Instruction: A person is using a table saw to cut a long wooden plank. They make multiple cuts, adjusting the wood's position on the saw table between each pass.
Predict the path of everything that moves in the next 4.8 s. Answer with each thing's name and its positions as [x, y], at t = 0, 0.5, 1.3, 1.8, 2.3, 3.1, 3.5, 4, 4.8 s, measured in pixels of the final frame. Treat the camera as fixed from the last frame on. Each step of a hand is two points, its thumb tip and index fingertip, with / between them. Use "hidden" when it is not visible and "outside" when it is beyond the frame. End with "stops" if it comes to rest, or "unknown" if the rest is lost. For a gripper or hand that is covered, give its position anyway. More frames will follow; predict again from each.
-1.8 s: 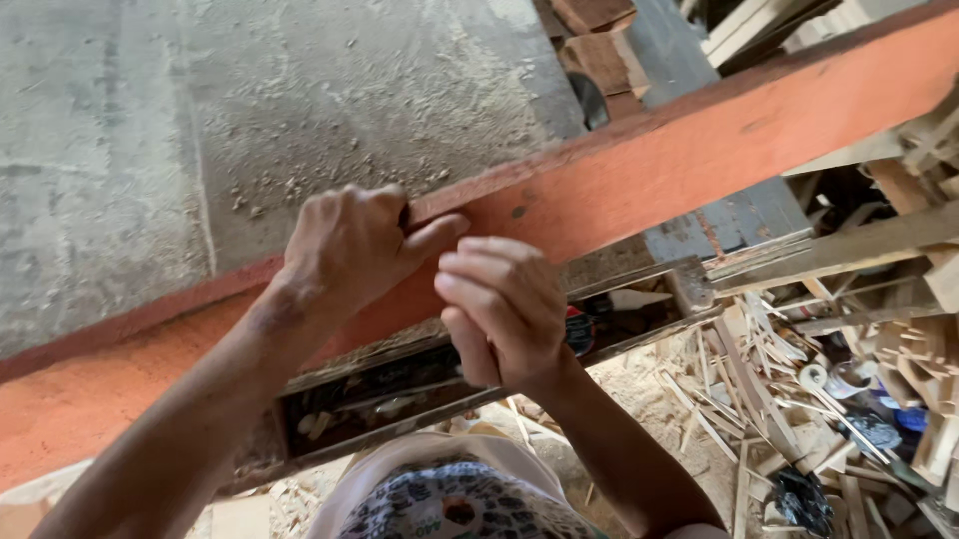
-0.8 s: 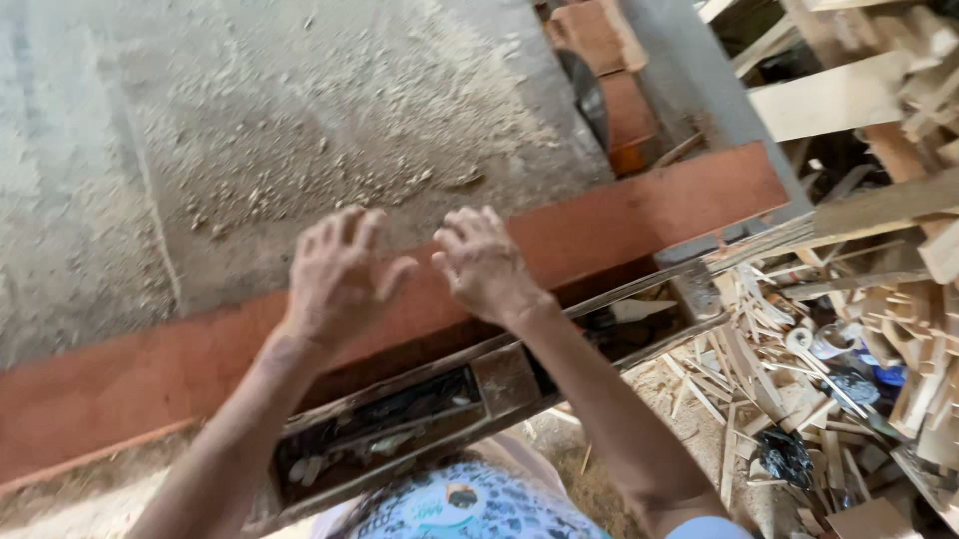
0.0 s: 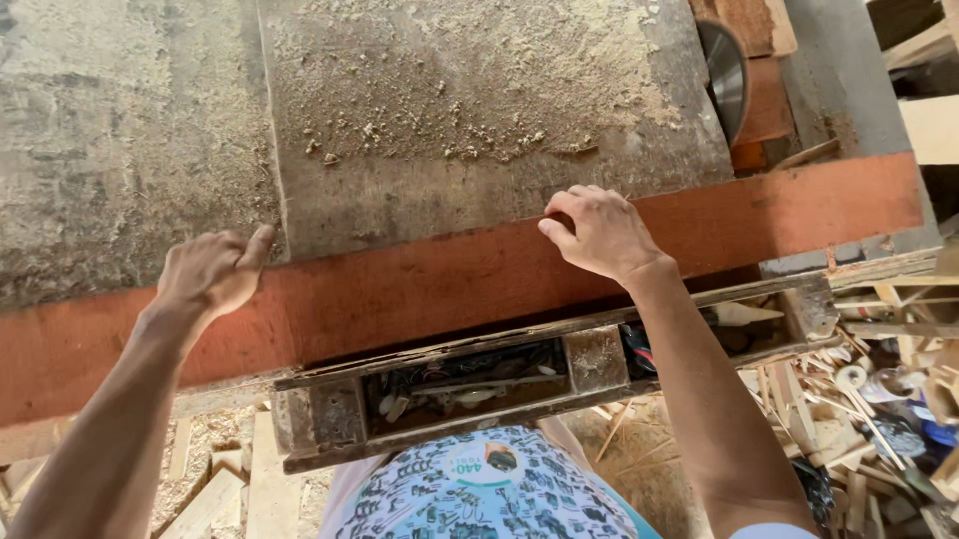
long reddish wooden plank: [352, 302] [359, 311] [355, 312] [354, 311] [349, 312] [342, 308] [334, 307] [348, 306] [401, 302]
left hand: [272, 231]/[240, 287] [284, 238]/[244, 296] [285, 244]/[245, 290] [263, 243]/[229, 291] [252, 244]/[228, 297] [307, 263]/[276, 293] [310, 261]/[279, 288] [562, 368]/[526, 245] [540, 346]/[523, 242]
right hand: [543, 223]/[551, 219] [541, 237]/[554, 235] [542, 240]/[552, 237] [526, 244]/[537, 239] [512, 242]/[524, 242] [507, 242]/[511, 235] [507, 242]/[510, 234] [548, 245]/[552, 224] [639, 351]/[663, 298]

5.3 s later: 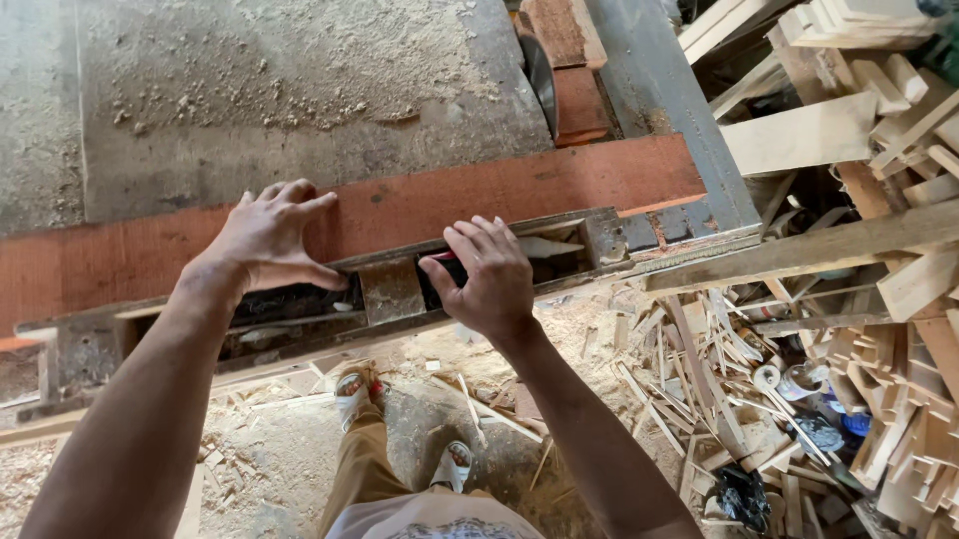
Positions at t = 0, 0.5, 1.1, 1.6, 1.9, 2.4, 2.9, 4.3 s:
long reddish wooden plank: [180, 255] [172, 219] [166, 196] [164, 182] [165, 170] [165, 158] [161, 146] [161, 124]
wooden saw sled with box fence: [391, 290] [383, 254] [378, 232] [376, 219] [374, 209] [370, 196] [366, 186] [360, 169]
left hand: [344, 296]/[332, 202] [338, 258]/[329, 173] [334, 235]/[325, 154] [332, 223]/[323, 143] [332, 213]/[322, 134] [330, 201]/[318, 122] [326, 183]/[319, 106] [320, 163]/[314, 90]
right hand: [421, 265]/[447, 231] [406, 234]/[437, 195] [401, 212]/[431, 174] [399, 200]/[427, 164] [398, 191]/[425, 154] [394, 179]/[422, 145] [387, 167]/[420, 139] [382, 147]/[416, 116]

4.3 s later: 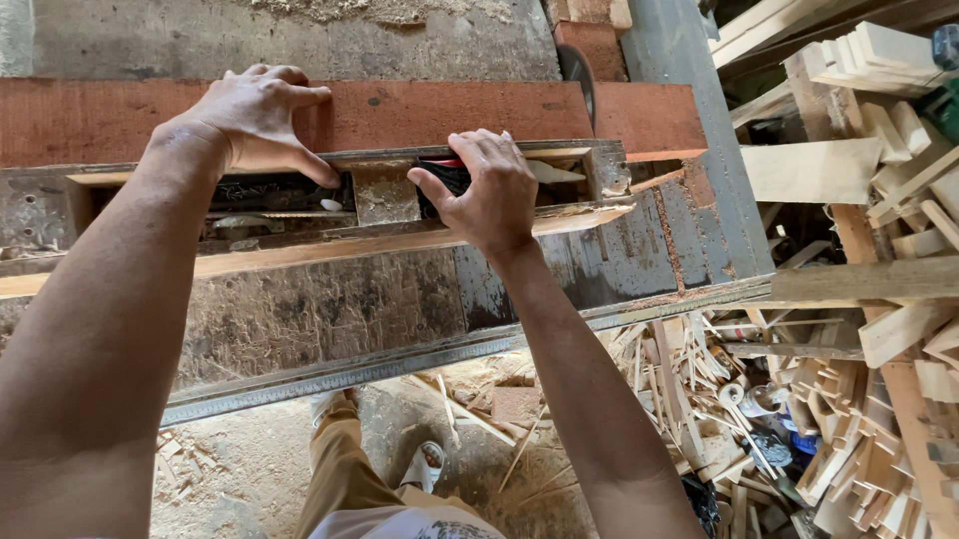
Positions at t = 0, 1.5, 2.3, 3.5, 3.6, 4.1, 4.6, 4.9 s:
long reddish wooden plank: [142, 120] [116, 137] [83, 265] [107, 265] [123, 264] [85, 267] outside outside
wooden saw sled with box fence: [384, 195] [386, 208] [408, 315] [422, 335] stops
left hand: [336, 183]/[332, 89] [340, 200]/[331, 131] [364, 312]/[348, 214] outside outside outside outside unknown
right hand: [411, 174]/[451, 138] [423, 195]/[454, 159] [447, 301]/[478, 258] [283, 249]/[318, 199] [285, 248]/[320, 199] [289, 207]/[364, 206] [160, 204]/[279, 124] [147, 297]/[200, 190]

